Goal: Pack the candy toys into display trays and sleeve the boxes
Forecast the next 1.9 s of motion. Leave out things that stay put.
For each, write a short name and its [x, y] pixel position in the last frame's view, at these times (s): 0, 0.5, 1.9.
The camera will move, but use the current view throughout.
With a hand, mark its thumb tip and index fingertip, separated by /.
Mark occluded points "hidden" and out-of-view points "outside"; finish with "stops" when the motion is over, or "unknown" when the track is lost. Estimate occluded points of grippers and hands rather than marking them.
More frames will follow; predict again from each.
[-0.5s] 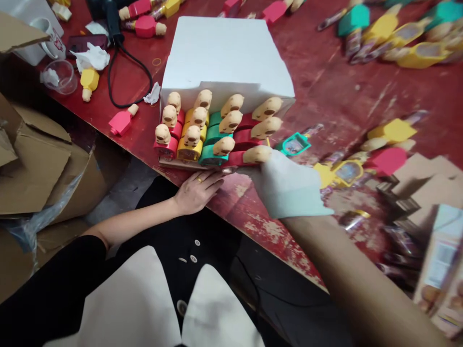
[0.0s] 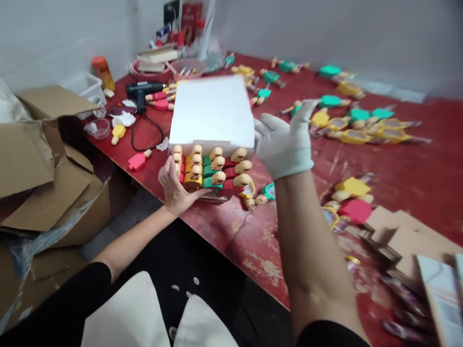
printed candy display box with lid: [212, 147] [212, 176] [237, 162]
left hand: [212, 189]/[169, 156] [197, 202]/[192, 196] [183, 181]/[181, 167]
right hand: [265, 117]/[252, 123] [226, 222]/[232, 220] [221, 178]/[260, 143]

